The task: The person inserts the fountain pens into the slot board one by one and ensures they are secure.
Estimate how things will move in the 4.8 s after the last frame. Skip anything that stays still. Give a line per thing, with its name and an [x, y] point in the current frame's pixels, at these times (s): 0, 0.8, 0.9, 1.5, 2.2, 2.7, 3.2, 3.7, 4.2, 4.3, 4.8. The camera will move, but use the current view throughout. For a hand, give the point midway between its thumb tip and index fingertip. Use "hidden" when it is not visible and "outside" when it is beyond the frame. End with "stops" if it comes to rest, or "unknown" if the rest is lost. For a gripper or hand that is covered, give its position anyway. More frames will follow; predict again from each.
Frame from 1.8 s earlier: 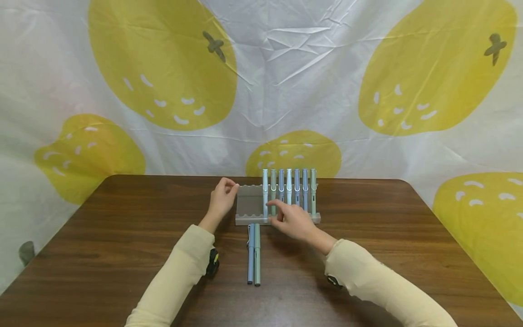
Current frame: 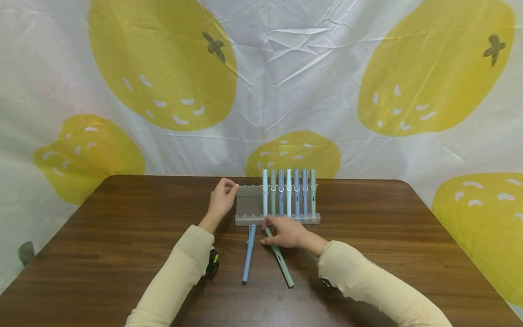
green fountain pen: [279, 257] [281, 248] [280, 246] [275, 231] [265, 203] [261, 193] [259, 197] stops
right hand: [266, 231] [265, 218] [266, 216] [268, 203] [264, 180] [263, 172] [261, 177] stops

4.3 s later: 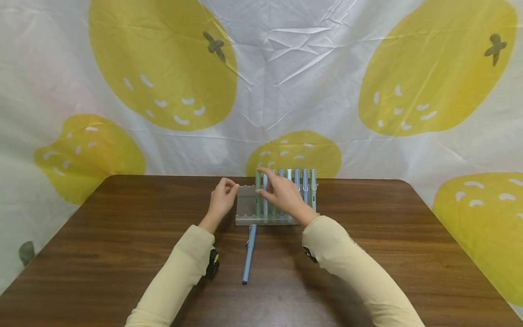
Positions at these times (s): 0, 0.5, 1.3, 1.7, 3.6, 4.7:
blue fountain pen: [249, 254] [249, 254] [249, 254] [249, 254] [250, 255] [265, 256]
right hand: [260, 179] [260, 178] [259, 176] [260, 176] [252, 229] [257, 227]

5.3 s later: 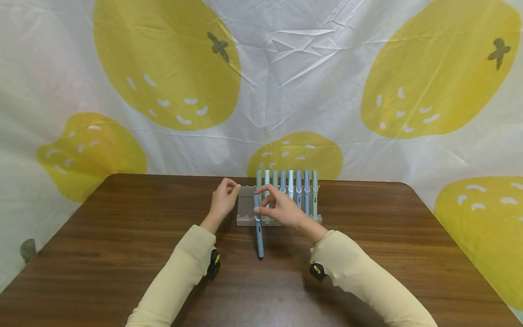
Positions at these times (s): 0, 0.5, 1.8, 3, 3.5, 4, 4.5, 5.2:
blue fountain pen: [259, 227] [258, 201] [253, 196] [252, 195] [251, 195] [251, 194] [251, 194] hidden
right hand: [258, 199] [260, 179] [257, 179] stops

